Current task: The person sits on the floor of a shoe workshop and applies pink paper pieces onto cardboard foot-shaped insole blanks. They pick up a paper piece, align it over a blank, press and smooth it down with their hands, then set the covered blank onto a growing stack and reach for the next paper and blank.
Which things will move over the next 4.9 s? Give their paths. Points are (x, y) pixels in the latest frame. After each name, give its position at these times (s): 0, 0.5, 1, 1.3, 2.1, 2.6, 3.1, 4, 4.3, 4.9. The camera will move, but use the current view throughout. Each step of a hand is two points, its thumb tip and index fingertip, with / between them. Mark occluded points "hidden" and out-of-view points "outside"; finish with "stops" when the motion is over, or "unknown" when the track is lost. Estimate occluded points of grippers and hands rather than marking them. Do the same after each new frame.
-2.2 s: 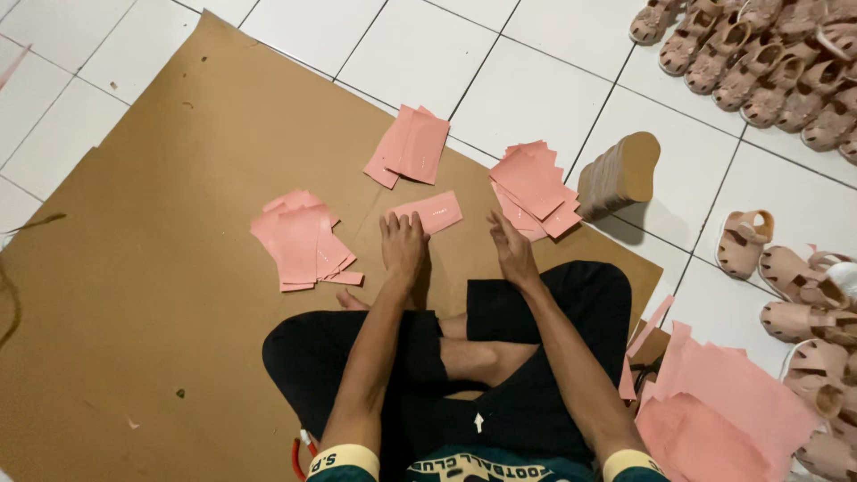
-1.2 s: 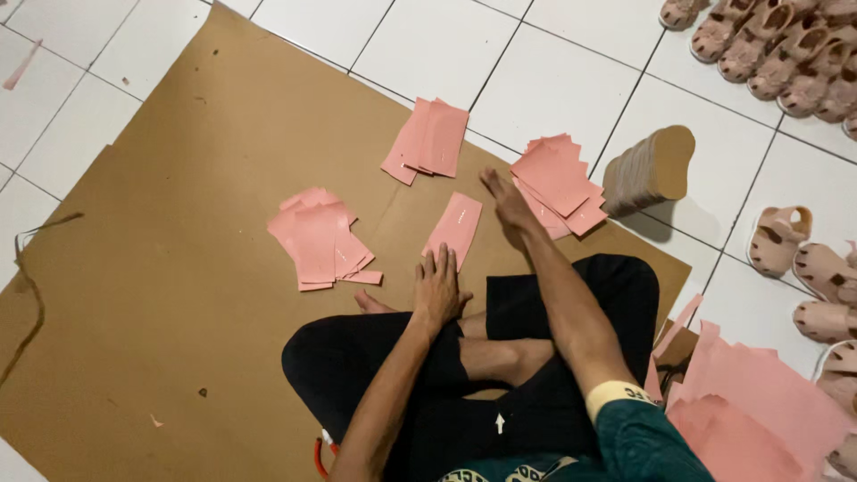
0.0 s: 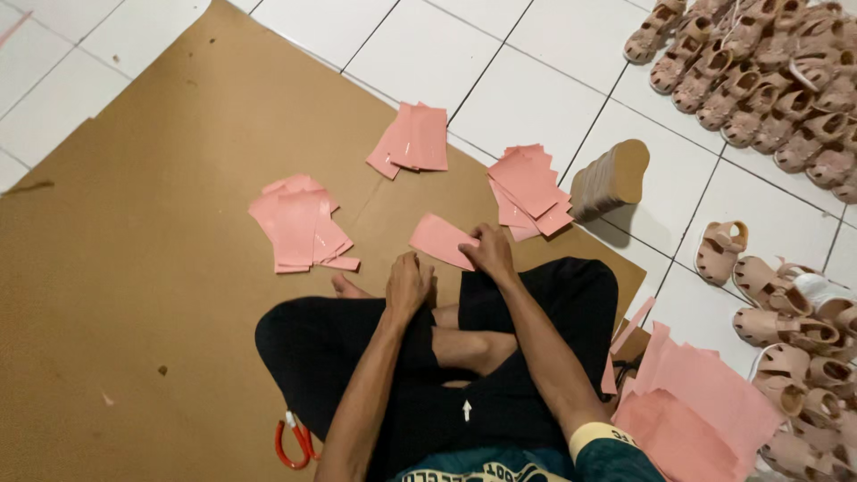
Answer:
pink paper piece stuck on an insole blank: (445, 241) (443, 221) (455, 226) (472, 140) (422, 139) stops
pink paper piece: (525, 182) (525, 182) (525, 182) (525, 182) (525, 182) (525, 182) (525, 182) (507, 174) (454, 213) (438, 227)
cardboard insole blank: (629, 171) (629, 171) (629, 171) (629, 171) (630, 166) (629, 167) (683, 138) (575, 202) (539, 194) (496, 222)
left hand: (432, 263)/(414, 248) (434, 251)/(439, 251) (432, 252)/(438, 245) (428, 247)/(433, 237) (377, 247)/(372, 242) (306, 239)/(287, 226) (382, 223)/(369, 208) (505, 172)/(503, 179) (439, 221)/(428, 216) (411, 231)/(410, 225)
right hand: (456, 243)/(469, 228) (459, 241)/(456, 230) (460, 244)/(458, 240) (466, 160)/(464, 163) (618, 170)/(631, 174) (609, 176)/(638, 158) (669, 156)/(666, 156) (577, 199)/(571, 191) (534, 185)/(535, 180) (507, 212)/(511, 203)

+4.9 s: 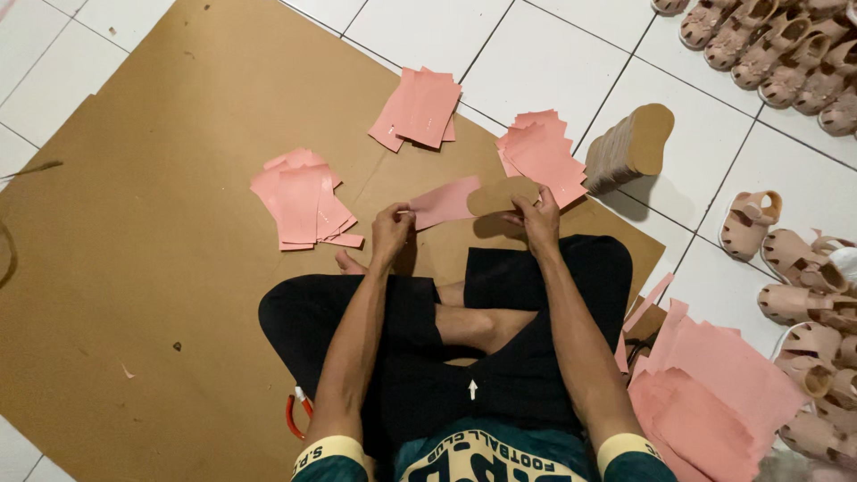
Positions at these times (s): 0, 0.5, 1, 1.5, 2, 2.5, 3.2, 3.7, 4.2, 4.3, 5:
pink paper piece: (443, 202) (444, 195) (445, 201) (444, 201) (444, 203) (446, 204) (430, 174) (455, 127) (458, 189) (442, 203) (450, 204)
cardboard insole blank: (503, 197) (457, 204) (444, 204) (443, 204) (444, 205) (445, 205) hidden hidden (454, 191) (439, 204) (489, 188)
left hand: (415, 207)/(414, 201) (412, 238)/(417, 212) (416, 240)/(418, 213) (418, 238)/(417, 213) (417, 241)/(416, 215) (416, 240)/(417, 214) (431, 213)/(434, 212) (412, 181)/(431, 174) (438, 233)/(430, 206) (424, 238)/(413, 227) (419, 214)/(426, 203)
right hand: (514, 185)/(519, 176) (466, 192)/(482, 178) (450, 193)/(461, 180) (451, 194)/(462, 181) (456, 193)/(469, 179) (458, 191)/(482, 180) (475, 188)/(474, 178) (480, 179)/(476, 175) (528, 166)/(523, 163) (489, 186)/(497, 174) (490, 195)/(500, 187)

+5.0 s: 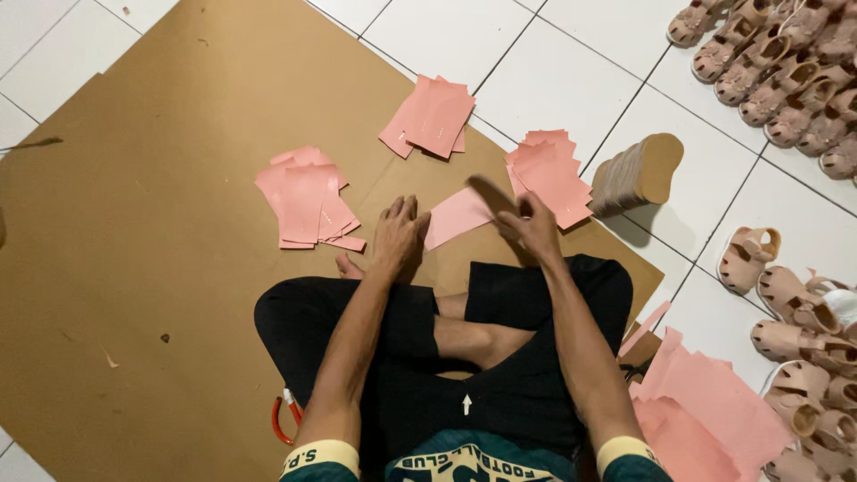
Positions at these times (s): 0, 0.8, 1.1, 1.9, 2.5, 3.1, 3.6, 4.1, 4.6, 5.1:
pink paper piece: (457, 216) (446, 220) (452, 220) (460, 213) (460, 215) (460, 215) (460, 215) (459, 215) (461, 215) (457, 180)
cardboard insole blank: (497, 202) (484, 202) (488, 207) (468, 215) (460, 217) (460, 216) (460, 217) (461, 215) (461, 216) hidden
left hand: (424, 223)/(431, 212) (430, 247)/(432, 217) (439, 226)/(432, 199) (429, 242)/(436, 216) (425, 242)/(431, 220) (425, 241)/(432, 219) (429, 243)/(432, 217) (427, 242)/(434, 217) (435, 243)/(434, 215) (444, 216)/(450, 209)
right hand: (498, 210)/(508, 203) (493, 191)/(505, 174) (496, 193)/(510, 181) (477, 203)/(492, 189) (469, 207)/(482, 195) (470, 209)/(484, 195) (468, 209)/(483, 194) (480, 208)/(496, 202) (478, 206)/(506, 194) (488, 204)/(488, 190)

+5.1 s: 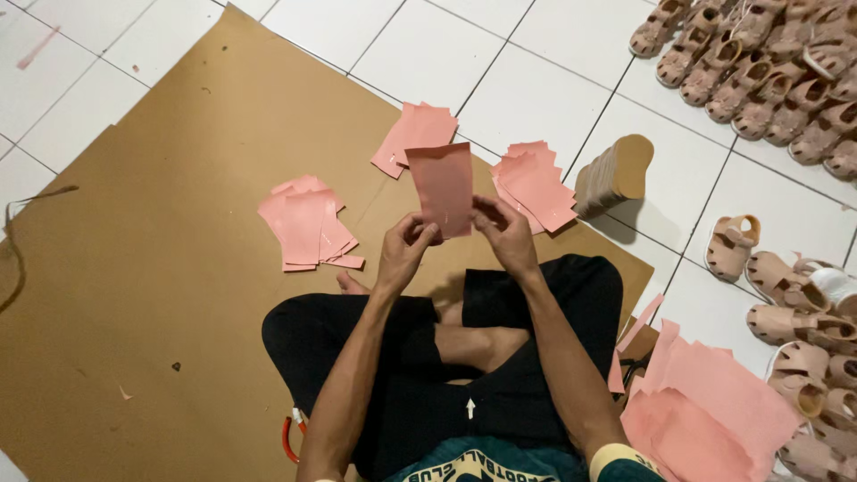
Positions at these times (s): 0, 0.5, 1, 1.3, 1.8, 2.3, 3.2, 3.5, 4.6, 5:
pink paper piece: (443, 190) (449, 198) (456, 216) (457, 232) (460, 228) (451, 155) (448, 156) (444, 156) (443, 209) (446, 231)
left hand: (434, 224)/(439, 219) (423, 184)/(398, 148) (445, 221)/(436, 206) (444, 233)/(441, 200) (458, 240)/(453, 209) (402, 181)/(392, 180) (432, 228)/(438, 204) (432, 225)/(433, 201) (434, 210)/(433, 191) (433, 209)/(432, 177)
right hand: (474, 210)/(473, 197) (483, 182)/(473, 158) (474, 187)/(473, 171) (472, 190)/(470, 179) (478, 180)/(478, 168) (514, 149)/(535, 114) (479, 94)/(478, 84) (476, 96)/(473, 84) (460, 197)/(473, 153) (471, 192)/(473, 175)

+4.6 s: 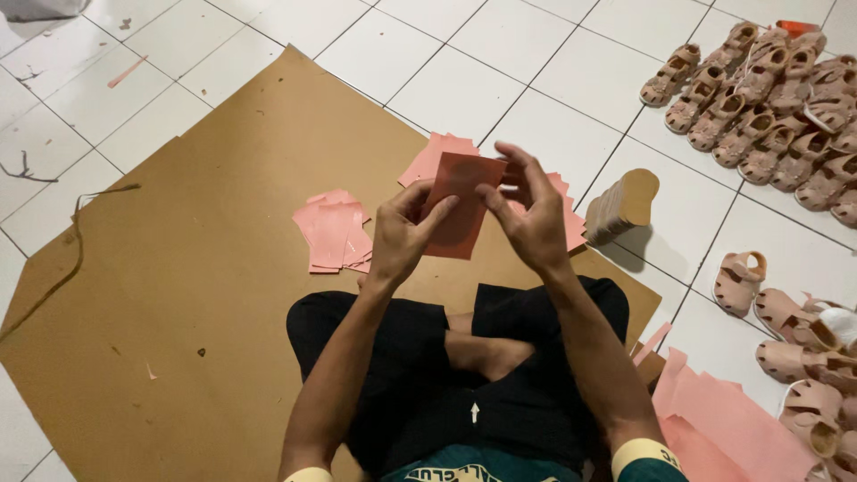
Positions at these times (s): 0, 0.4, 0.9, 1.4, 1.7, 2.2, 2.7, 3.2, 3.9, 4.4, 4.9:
pink paper piece: (462, 205) (463, 222) (478, 205) (489, 213) (488, 219) (485, 176) (483, 158) (490, 143) (488, 138) (491, 134) (433, 121)
left hand: (454, 205)/(455, 190) (454, 206)/(455, 180) (471, 201)/(469, 169) (483, 210)/(485, 185) (471, 190)/(467, 181) (461, 217)/(463, 202) (455, 208)/(457, 184) (464, 210)/(456, 178) (464, 206)/(458, 179) (474, 213)/(480, 198) (446, 193)/(439, 180)
right hand: (478, 194)/(490, 158) (487, 185)/(489, 169) (506, 150)/(501, 144) (516, 158)/(513, 148) (508, 171)/(515, 142) (514, 140)/(510, 119) (507, 115)/(510, 106) (515, 86)/(517, 79) (508, 76)/(510, 71) (509, 63)/(508, 53) (482, 161)/(478, 139)

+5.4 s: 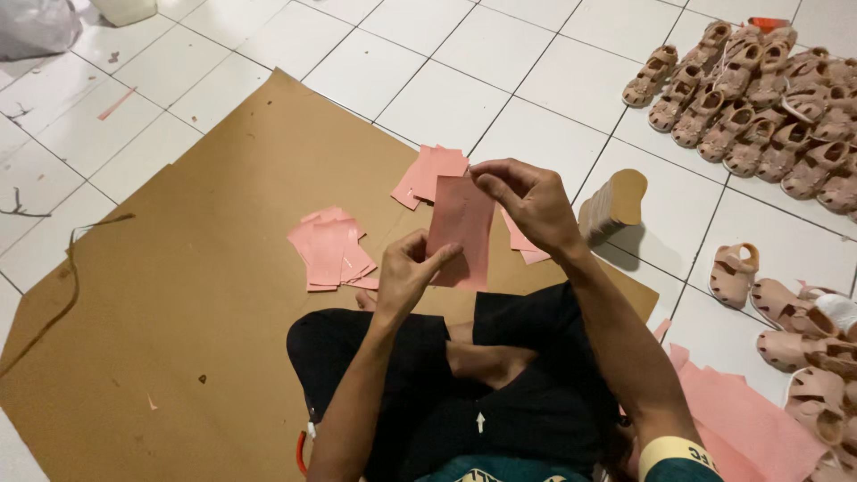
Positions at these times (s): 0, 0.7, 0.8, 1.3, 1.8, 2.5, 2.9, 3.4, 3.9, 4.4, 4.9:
pink paper piece: (462, 232) (460, 255) (462, 251) (463, 244) (445, 220) (448, 152) (439, 162) (440, 166) (445, 163) (448, 147) (446, 148)
cardboard insole blank: hidden (450, 196) (453, 193) hidden hidden (448, 156) (440, 169) (442, 173) (448, 169) (448, 157) (448, 157)
left hand: (457, 246)/(450, 251) (451, 234)/(454, 208) (456, 236)/(453, 207) (466, 237)/(463, 217) (410, 200)/(416, 192) (421, 216)/(427, 212) (417, 216)/(430, 210) (417, 216)/(435, 210) (439, 230)/(445, 226) (433, 212)/(442, 206) (427, 212)/(444, 206)
right hand: (481, 181)/(474, 172) (464, 212)/(465, 196) (467, 207)/(468, 196) (473, 195)/(473, 188) (478, 187)/(484, 150) (477, 177)/(470, 163) (471, 211)/(464, 208) (478, 208)/(466, 201) (470, 216)/(466, 205) (478, 207)/(473, 197) (484, 205)/(473, 197)

